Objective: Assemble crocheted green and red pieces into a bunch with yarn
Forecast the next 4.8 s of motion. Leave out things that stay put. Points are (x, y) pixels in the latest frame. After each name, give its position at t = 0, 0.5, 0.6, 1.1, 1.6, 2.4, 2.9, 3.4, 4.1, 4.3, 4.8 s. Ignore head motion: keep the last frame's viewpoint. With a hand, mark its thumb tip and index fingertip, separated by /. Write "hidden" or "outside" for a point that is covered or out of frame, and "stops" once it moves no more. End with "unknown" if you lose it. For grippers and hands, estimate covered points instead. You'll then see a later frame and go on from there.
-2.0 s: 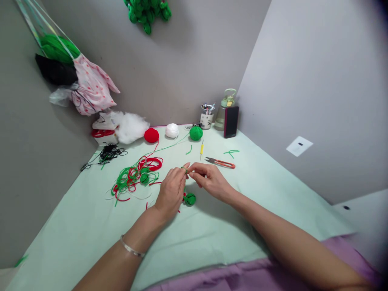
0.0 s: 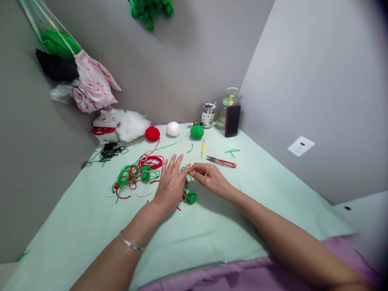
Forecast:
green and red crocheted bunch: (189, 196) (189, 196) (189, 196) (189, 196) (189, 196) (189, 196) (189, 196) (189, 196) (189, 196) (185, 193) (182, 180)
small red crocheted piece with green yarn tail: (187, 184) (186, 183) (186, 183) (186, 183) (185, 177) (187, 176) (187, 176) (185, 185) (203, 172) (208, 182) (206, 182)
thin metal yarn needle: hidden hidden hidden hidden hidden hidden (193, 170) (195, 162) (200, 157) (202, 156) (198, 156)
left hand: (182, 176)/(191, 169) (185, 169)/(184, 169) (185, 169)/(184, 170) (184, 169)/(182, 172) (181, 170)/(177, 172) (177, 166)/(174, 165) (178, 163)/(175, 166) (193, 175)/(189, 179) (181, 176)/(183, 173) (180, 192)/(188, 188) (184, 168)/(183, 177)
right hand: (192, 173)/(191, 178) (192, 172)/(190, 174) (192, 172)/(189, 174) (193, 171)/(190, 174) (192, 172)/(190, 174) (192, 172)/(190, 173) (193, 171)/(191, 173) (197, 162)/(198, 164) (208, 151)/(208, 155) (206, 152)/(206, 156) (199, 162)/(199, 163)

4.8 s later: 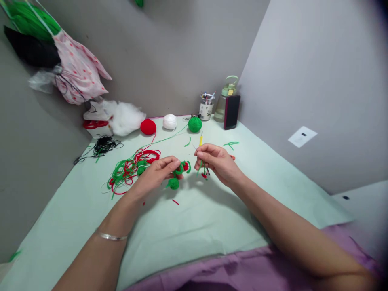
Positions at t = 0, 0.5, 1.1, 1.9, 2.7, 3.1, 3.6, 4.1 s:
green and red crocheted bunch: (178, 174) (185, 169) (186, 166) (192, 162) (195, 166) (194, 167) (189, 177) (186, 171)
small red crocheted piece with green yarn tail: (204, 175) (203, 174) (203, 183) (207, 162) (205, 172) (208, 171) (209, 165) (206, 169)
thin metal yarn needle: (195, 149) (195, 149) (200, 143) (207, 136) hidden hidden (204, 136) (193, 161)
left hand: (181, 162)/(180, 171) (186, 166)/(191, 162) (190, 169)/(192, 161) (189, 166)/(190, 165) (193, 174)/(193, 173) (194, 173)/(197, 173) (189, 166)/(193, 164) (188, 165)/(192, 162)
right hand: (197, 154)/(197, 156) (196, 155)/(195, 158) (197, 154)/(196, 156) (206, 142)/(206, 144) (206, 144)/(205, 146) (205, 144)/(205, 146) (205, 145)/(204, 147) (195, 159)/(198, 160)

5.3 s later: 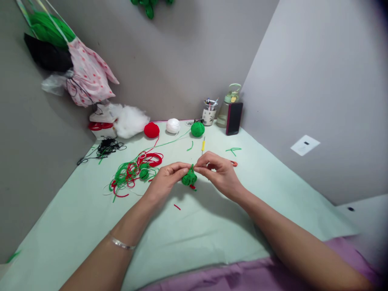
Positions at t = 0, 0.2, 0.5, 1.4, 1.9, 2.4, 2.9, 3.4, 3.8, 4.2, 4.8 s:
green and red crocheted bunch: (189, 177) (188, 177) (187, 176) (188, 181) (188, 184) (189, 190) (193, 185) (187, 177) (185, 175) (181, 177) (181, 177)
small red crocheted piece with green yarn tail: (193, 187) (192, 186) (191, 187) (189, 188) (189, 192) (192, 194) (192, 179) (189, 168) (185, 164) stops
thin metal yarn needle: (195, 167) (194, 167) (193, 167) hidden hidden hidden hidden (200, 149) (203, 150) (199, 159) (191, 176)
left hand: (191, 169)/(194, 168) (192, 169)/(193, 169) (192, 169)/(192, 171) (191, 172)/(190, 171) (194, 173)/(187, 172) (198, 185)/(197, 188) (199, 185)/(196, 180) (192, 173)/(191, 166) (186, 161)/(186, 164) (183, 160)/(183, 161) (183, 161)/(181, 159)
right hand: (195, 168)/(197, 171) (195, 168)/(195, 171) (196, 169)/(194, 174) (194, 166)/(189, 164) (191, 174)/(192, 176) (200, 161)/(201, 168) (206, 152)/(207, 158) (205, 156)/(200, 151) (206, 155)/(207, 157) (200, 165)/(200, 165) (194, 177)/(193, 179)

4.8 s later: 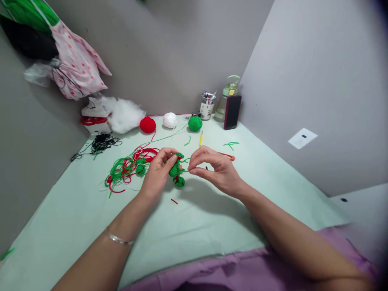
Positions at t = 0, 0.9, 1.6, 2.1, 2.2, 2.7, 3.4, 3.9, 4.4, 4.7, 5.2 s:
green and red crocheted bunch: (178, 171) (178, 169) (178, 173) (183, 176) (183, 175) (177, 177) (178, 182) (181, 181) (177, 178) (178, 176) (179, 175)
small red crocheted piece with green yarn tail: (179, 158) (181, 156) (182, 156) (187, 160) (186, 159) (185, 159) (188, 166) (190, 170) (187, 163) (183, 159) (185, 159)
thin metal yarn needle: (187, 171) (185, 161) (188, 161) (190, 163) (189, 163) hidden hidden hidden (203, 143) (205, 140) (206, 140)
left hand: (179, 155)/(178, 154) (180, 155)/(177, 156) (183, 156)/(178, 156) (187, 160)/(183, 160) (187, 160)/(183, 160) (186, 159)/(181, 160) (193, 168)/(186, 169) (193, 171)/(187, 172) (188, 165)/(182, 165) (184, 160)/(179, 161) (187, 160)/(186, 159)
right hand: (190, 171)/(189, 173) (192, 163)/(187, 164) (194, 162)/(189, 164) (190, 164)/(191, 166) (190, 162)/(190, 164) (197, 157)/(195, 156) (190, 168)/(190, 170) (197, 153)/(201, 158) (206, 146)/(204, 145) stops

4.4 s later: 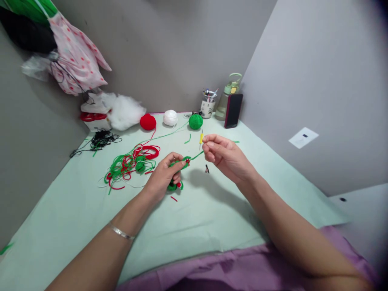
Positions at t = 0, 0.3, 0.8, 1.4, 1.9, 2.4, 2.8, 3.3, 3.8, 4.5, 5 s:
green and red crocheted bunch: (176, 175) (178, 173) (179, 172) (178, 171) (179, 171) (180, 172) (182, 172) (184, 176) (183, 182) (183, 187) (178, 177)
small red crocheted piece with green yarn tail: (187, 161) (183, 156) (185, 157) (182, 154) (183, 155) (185, 156) (187, 157) (190, 163) (192, 167) (198, 175) (189, 163)
thin metal yarn needle: (204, 141) (206, 138) (207, 137) (189, 160) (189, 160) (188, 160) hidden hidden hidden (202, 142) (212, 134)
left hand: (188, 162)/(182, 162) (184, 158)/(179, 159) (187, 158)/(186, 157) (184, 157)/(181, 154) (186, 158)/(182, 156) (187, 159)/(183, 158) (188, 159)/(185, 159) (193, 165)/(192, 166) (196, 167)/(192, 171) (200, 174)/(195, 179) (191, 165)/(190, 164)
right hand: (206, 144)/(205, 143) (206, 144)/(204, 146) (208, 142)/(207, 145) (193, 161)/(191, 165) (193, 161)/(192, 166) (190, 161)/(189, 164) (189, 163)/(190, 164) (193, 157)/(190, 160) (194, 156)/(194, 161) (205, 145)/(209, 150) (210, 139)/(210, 143)

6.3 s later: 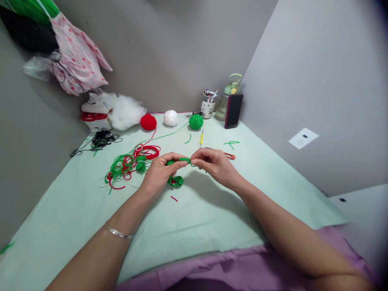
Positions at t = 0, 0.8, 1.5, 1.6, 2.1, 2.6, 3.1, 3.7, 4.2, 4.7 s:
green and red crocheted bunch: (176, 174) (179, 174) (178, 177) (177, 177) (177, 186) (177, 187) (179, 192) (179, 188) stops
small red crocheted piece with green yarn tail: (186, 160) (187, 159) (187, 162) (188, 164) (190, 170) (193, 176) (196, 181) (187, 173) (184, 169) (183, 168)
thin metal yarn needle: (191, 161) (187, 157) (183, 155) (185, 156) (190, 153) (195, 150) (200, 147) (201, 147) (195, 166) (195, 166)
orange thread snips: (229, 155) (229, 155) (229, 155) (229, 155) (229, 155) (229, 155) (229, 155) (221, 153) (217, 151) (203, 155)
left hand: (188, 163)/(187, 162) (189, 161)/(188, 162) (190, 161)/(185, 169) (192, 166)/(188, 171) (195, 173)/(191, 181) (195, 173)/(189, 181) (199, 181)/(196, 187) (191, 167)/(191, 171) (187, 165)/(187, 165) (183, 155)/(186, 159)
right hand: (191, 162)/(193, 166) (191, 161)/(192, 158) (188, 167)/(193, 162) (191, 165)/(190, 161) (191, 166)/(193, 169) (190, 164)/(193, 168) (199, 150)/(204, 153) (203, 146)/(204, 149) (218, 152)/(213, 152) (203, 152)/(198, 160)

